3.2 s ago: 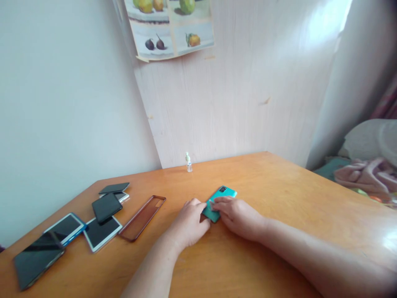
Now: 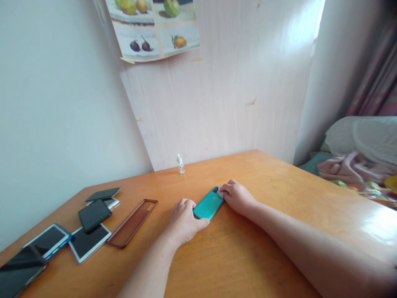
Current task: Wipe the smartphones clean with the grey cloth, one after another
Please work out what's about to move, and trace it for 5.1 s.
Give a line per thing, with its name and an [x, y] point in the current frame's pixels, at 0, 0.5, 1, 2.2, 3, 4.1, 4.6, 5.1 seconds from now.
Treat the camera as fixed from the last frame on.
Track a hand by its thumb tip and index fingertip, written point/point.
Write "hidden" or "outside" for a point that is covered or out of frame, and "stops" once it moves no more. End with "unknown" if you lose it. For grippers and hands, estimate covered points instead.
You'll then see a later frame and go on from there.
teal smartphone: [209, 204] [209, 204] [210, 204] [214, 197] [214, 198] [214, 197] [214, 197] [208, 196]
grey cloth: [221, 193] [217, 190] [219, 189] [226, 180] [219, 184] [222, 180] [223, 180] [216, 189]
left hand: [206, 220]/[197, 213] [206, 220]/[196, 210] [206, 219]/[194, 211] [202, 207]/[203, 205] [205, 208]/[206, 210] [205, 208]/[204, 212] [205, 206]/[203, 210] [204, 206]/[200, 208]
right hand: [223, 194]/[219, 195] [216, 202]/[212, 194] [218, 199]/[215, 190] [230, 178]/[226, 180] [220, 187]/[217, 192] [224, 182]/[220, 185] [227, 182]/[220, 180] [214, 203]/[212, 187]

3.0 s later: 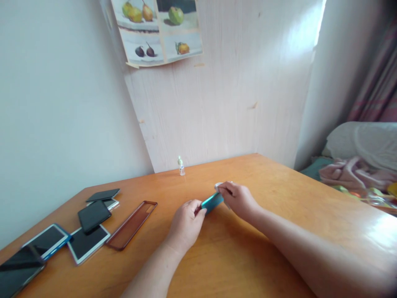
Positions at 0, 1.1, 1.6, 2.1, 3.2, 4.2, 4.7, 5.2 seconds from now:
grey cloth: [219, 187] [222, 183] [223, 183] [217, 192] [224, 192] [221, 185] [205, 198] [207, 201]
right hand: [220, 190]/[217, 195] [225, 185]/[221, 188] [228, 186]/[221, 183] [214, 206]/[212, 190] [226, 190]/[224, 190] [219, 197]/[214, 190] [214, 210]/[204, 206] [215, 212]/[214, 218]

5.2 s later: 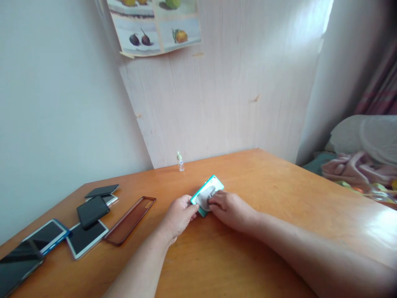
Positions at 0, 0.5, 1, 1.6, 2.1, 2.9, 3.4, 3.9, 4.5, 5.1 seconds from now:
teal smartphone: [207, 195] [207, 196] [208, 193] [218, 203] [217, 203] [217, 203] [213, 204] stops
grey cloth: [206, 197] [212, 202] [231, 175] [230, 186] [216, 200] [223, 184] [230, 191] [201, 206] [213, 191] [225, 185]
left hand: [202, 206]/[199, 207] [201, 206]/[200, 206] [197, 204]/[199, 205] [201, 219]/[204, 212] [217, 210]/[213, 202] [207, 216]/[200, 196] [212, 223]/[203, 201] [210, 222]/[198, 197] [213, 224]/[198, 195] [214, 225]/[198, 194]
right hand: [214, 208]/[212, 214] [216, 208]/[212, 205] [233, 174]/[233, 176] [231, 182]/[231, 181] [217, 193]/[217, 192] [223, 182]/[225, 192] [230, 189]/[229, 190] [209, 212]/[202, 207] [213, 202]/[211, 193] [220, 197]/[220, 188]

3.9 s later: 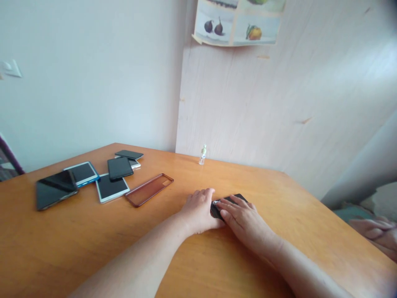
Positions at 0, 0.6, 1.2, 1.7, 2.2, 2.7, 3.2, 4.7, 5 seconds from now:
grey cloth: [217, 204] [231, 195] [243, 194] [242, 196] [242, 200] [239, 203] [229, 205] [215, 200] [231, 193]
left hand: [221, 222]/[215, 194] [224, 225]/[215, 191] [224, 227]/[216, 191] [221, 221]/[214, 192] [219, 222]/[214, 198] [216, 218]/[214, 202] [217, 218]/[214, 202] [217, 218]/[213, 197] [215, 218]/[214, 197]
right hand: [225, 213]/[217, 205] [229, 205]/[227, 196] [236, 203]/[236, 194] [236, 208]/[234, 199] [237, 213]/[232, 206] [236, 215]/[232, 206] [232, 217]/[225, 207] [221, 215]/[213, 201] [231, 204]/[227, 194]

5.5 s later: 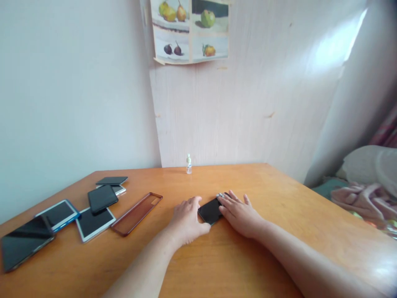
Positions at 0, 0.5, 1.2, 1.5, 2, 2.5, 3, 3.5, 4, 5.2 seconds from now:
grey cloth: [220, 196] [222, 194] [204, 208] [219, 195] [222, 194] [230, 196] [230, 200] [233, 201] [227, 200] [206, 213]
left hand: [207, 226]/[202, 201] [206, 225]/[200, 199] [204, 224]/[199, 199] [205, 224]/[200, 199] [206, 224]/[200, 199] [206, 225]/[201, 202] [207, 226]/[202, 202] [207, 226]/[203, 204] [206, 226]/[204, 204] [215, 228]/[205, 203]
right hand: [221, 209]/[216, 198] [220, 207]/[215, 196] [212, 220]/[201, 206] [219, 209]/[213, 198] [220, 207]/[215, 196] [227, 211]/[224, 198] [231, 217]/[224, 204] [235, 219]/[227, 204] [232, 220]/[222, 204] [217, 225]/[209, 213]

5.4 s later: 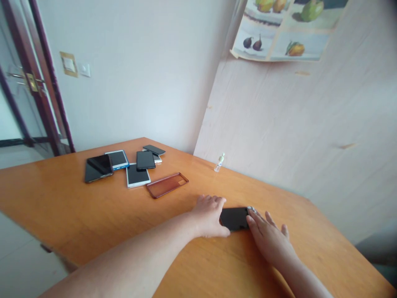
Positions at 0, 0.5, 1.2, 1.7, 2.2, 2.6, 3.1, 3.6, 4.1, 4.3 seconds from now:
grey cloth: [251, 209] [251, 210] [228, 211] [230, 215] [230, 215] [233, 213] [234, 213] [231, 216] [231, 217] [249, 219]
left hand: [229, 235]/[227, 206] [229, 237]/[227, 205] [230, 237]/[229, 202] [232, 243]/[230, 204] [233, 244]/[230, 203] [233, 244]/[230, 203] [232, 243]/[229, 204] [228, 236]/[226, 204] stops
right hand: [246, 222]/[244, 210] [247, 220]/[245, 210] [234, 227]/[227, 213] [235, 231]/[228, 215] [236, 232]/[228, 216] [240, 232]/[233, 216] [240, 232]/[234, 215] [237, 235]/[230, 217] [241, 242]/[230, 221] [254, 243]/[244, 222]

